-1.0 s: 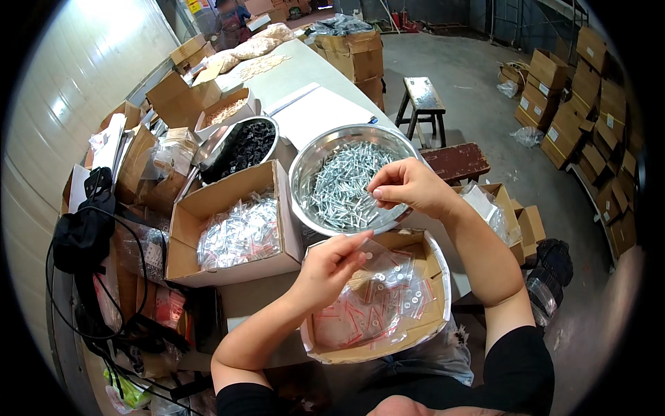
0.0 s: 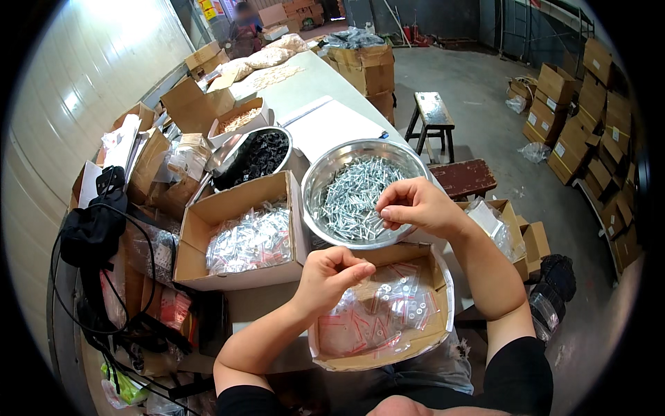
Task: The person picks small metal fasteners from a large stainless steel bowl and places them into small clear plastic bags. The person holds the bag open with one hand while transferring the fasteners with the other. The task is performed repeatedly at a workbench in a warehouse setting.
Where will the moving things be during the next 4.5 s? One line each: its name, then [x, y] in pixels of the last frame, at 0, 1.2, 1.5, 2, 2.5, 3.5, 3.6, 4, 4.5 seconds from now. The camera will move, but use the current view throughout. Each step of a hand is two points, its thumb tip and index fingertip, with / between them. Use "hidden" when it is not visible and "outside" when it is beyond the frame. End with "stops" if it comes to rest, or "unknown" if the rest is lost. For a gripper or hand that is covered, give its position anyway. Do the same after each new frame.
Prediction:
small clear plastic bag: [359, 274] [366, 268] [363, 270] [359, 270] [353, 270] [360, 274] [361, 275] [360, 280] [370, 290]
pinch of silver screws: [378, 219] [367, 256] [365, 260] [359, 264] hidden hidden hidden hidden hidden
left hand: [368, 268]/[370, 262] [372, 282]/[370, 277] [376, 285]/[374, 270] [375, 274]/[366, 258] [370, 275]/[363, 263] [380, 280]/[376, 262] [384, 286]/[382, 266] [388, 300]/[389, 271] [371, 279]/[388, 268]
right hand: [383, 215]/[380, 212] [379, 252]/[370, 246] [378, 256]/[370, 250] [376, 255]/[368, 249] [371, 282]/[370, 275] [370, 282]/[360, 273] [370, 281]/[355, 269] [375, 286]/[362, 276] [376, 291]/[378, 281]

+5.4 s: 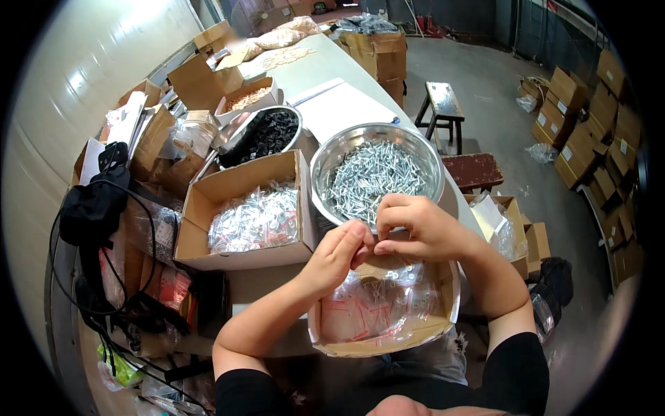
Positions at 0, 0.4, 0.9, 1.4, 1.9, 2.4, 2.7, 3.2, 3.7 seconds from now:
small clear plastic bag: [371, 248] [371, 246] [372, 243] [376, 235] [372, 250] hidden hidden hidden hidden
small clear plastic bag: hidden hidden hidden hidden hidden hidden hidden [382, 305] [381, 284]
left hand: [370, 231]/[376, 247] [371, 309]/[387, 300] [375, 253]/[387, 239] [369, 239]/[371, 231] [365, 238]/[363, 241] [312, 223]/[315, 205] [373, 309]/[403, 291] [375, 311]/[384, 300] [389, 288]/[388, 283]
right hand: [384, 250]/[388, 236] [384, 237]/[388, 227] [383, 254]/[383, 243] [385, 241]/[389, 230] [378, 244]/[383, 237] [375, 222]/[388, 208] [373, 241]/[388, 230] [372, 244]/[383, 229] [396, 232]/[387, 223]

